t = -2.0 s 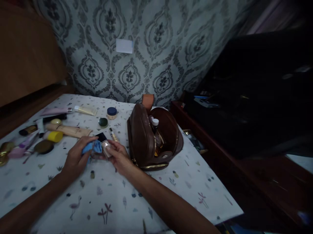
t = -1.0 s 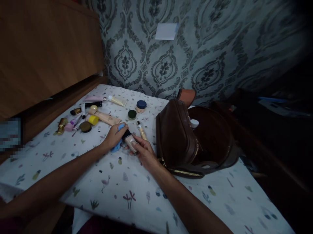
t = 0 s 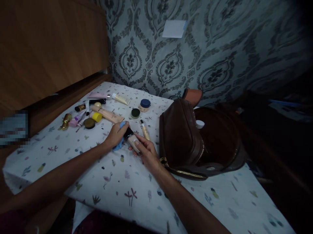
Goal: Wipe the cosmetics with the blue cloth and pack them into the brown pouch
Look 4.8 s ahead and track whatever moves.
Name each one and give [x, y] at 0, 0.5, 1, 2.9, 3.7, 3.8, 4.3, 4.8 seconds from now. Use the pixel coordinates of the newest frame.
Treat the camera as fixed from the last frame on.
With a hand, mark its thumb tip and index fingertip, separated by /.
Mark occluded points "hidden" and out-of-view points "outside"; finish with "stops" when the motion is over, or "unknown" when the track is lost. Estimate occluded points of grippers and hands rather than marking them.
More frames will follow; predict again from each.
blue cloth: [119, 138] [120, 136] [128, 134] hidden [132, 135] [133, 135] [128, 132] [135, 137]
left hand: [129, 122]/[129, 130] [123, 116]/[129, 123] [133, 130]/[135, 124] unknown
right hand: [134, 141]/[131, 133] [136, 139]/[135, 131] [132, 142]/[134, 131] [135, 139]/[135, 137] [139, 137]/[140, 133] stops

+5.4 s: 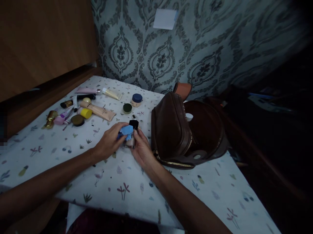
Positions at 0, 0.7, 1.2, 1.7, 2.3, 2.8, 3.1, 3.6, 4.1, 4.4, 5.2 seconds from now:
blue cloth: [126, 132] [131, 143] [126, 139] [126, 137] [125, 144] [127, 146] [129, 149] [138, 161] [166, 165] [186, 187] [181, 177]
foundation bottle with black cap: [132, 134] [138, 131] [136, 133] [136, 135] [138, 130] [144, 128] [154, 128] [180, 133] [237, 149] [275, 132] hidden
left hand: [125, 134]/[131, 128] [128, 144]/[135, 141] [127, 141]/[131, 137] [127, 140]/[131, 135] [124, 144]/[129, 147] unknown
right hand: [133, 130]/[134, 127] [138, 126]/[137, 128] [138, 127]/[139, 126] [135, 128]/[136, 129] [137, 127]/[139, 120] [140, 130]/[146, 119] [150, 131]/[156, 119] [184, 135]/[193, 113] [250, 165]/[240, 133] [258, 147]/[259, 126] [208, 148]/[203, 139]

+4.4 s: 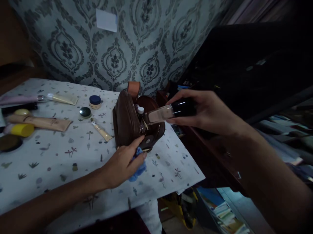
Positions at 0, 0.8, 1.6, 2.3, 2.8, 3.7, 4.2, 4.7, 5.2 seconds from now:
blue cloth: [138, 168] [137, 161] [137, 162] [137, 162] [137, 159] [136, 161] [136, 162] [132, 154] [100, 134]
left hand: [146, 149]/[146, 137] [142, 160]/[147, 148] [141, 161]/[147, 148] [141, 162]/[146, 147] [138, 159]/[145, 146] [137, 160]/[146, 146] [138, 161]/[145, 146] [136, 155]/[143, 143] [89, 134]/[92, 134]
right hand: [165, 123]/[166, 109] [152, 131]/[150, 125] [146, 140]/[145, 125] [153, 133]/[148, 132] [158, 131]/[152, 131] [148, 139]/[151, 138] [144, 132]/[145, 133] [141, 119]/[136, 117] [93, 152]/[83, 148]

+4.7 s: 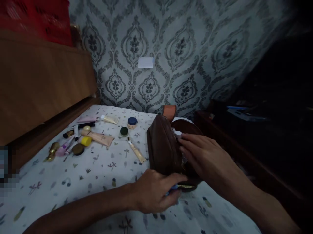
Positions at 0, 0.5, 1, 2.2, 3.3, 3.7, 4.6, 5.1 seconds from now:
blue cloth: [172, 189] [137, 155] [120, 139] hidden [117, 156] [122, 156] stops
cream jar with navy lid: [132, 123] [132, 123] [132, 123] [133, 124] [130, 156] [129, 161] stops
left hand: [178, 192]/[186, 179] [127, 153]/[129, 154] [123, 138]/[122, 137] [135, 128]/[134, 120] [127, 150]/[127, 144] [130, 163]/[133, 153] [130, 165]/[133, 151] [130, 160]/[125, 158]
right hand: [184, 149]/[176, 146] [132, 174]/[124, 168] [126, 164]/[124, 155] [126, 164]/[125, 160] [126, 162]/[132, 146] [125, 167]/[126, 154] [125, 167]/[128, 150] [125, 168]/[128, 151]

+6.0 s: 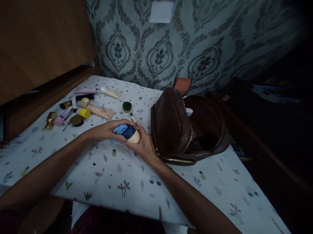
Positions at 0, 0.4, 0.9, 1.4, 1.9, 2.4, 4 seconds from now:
blue cloth: [120, 129] [122, 129] [126, 129] [116, 140] [115, 142] [126, 134] [122, 135]
cream jar with navy lid: [132, 135] [133, 134] [132, 136] [127, 136] [128, 134] [140, 127] hidden
left hand: [127, 140]/[135, 126] [132, 129]/[135, 124] [134, 129]/[135, 126] [128, 115]/[130, 123] [131, 123]/[129, 124] [140, 118]/[136, 120] [129, 118]/[133, 125]
right hand: [124, 141]/[134, 120] [125, 137]/[130, 124] [134, 126]/[128, 128] [119, 145]/[129, 126] [122, 141]/[127, 120] [129, 134]/[141, 112] unknown

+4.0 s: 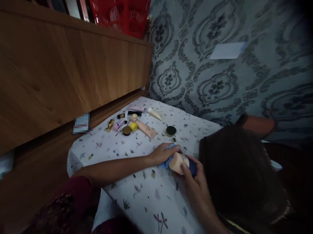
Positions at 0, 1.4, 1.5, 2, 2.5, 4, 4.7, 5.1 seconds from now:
blue cloth: [167, 159] [186, 150] [190, 151] [210, 160] [227, 186] [224, 176] [219, 174] [219, 175]
cream jar with navy lid: hidden [195, 166] [197, 167] [208, 171] hidden [242, 217] [256, 143] [247, 144]
brown leather pouch: [245, 175] [245, 175] [245, 175] [245, 175] [266, 192] [270, 185] [264, 192] [264, 191]
left hand: [182, 146]/[181, 153] [199, 154]/[195, 153] [203, 155]/[198, 153] [215, 156]/[245, 155] [207, 169]/[288, 189] [238, 185]/[256, 183] [221, 170]/[254, 179] [220, 169]/[254, 180]

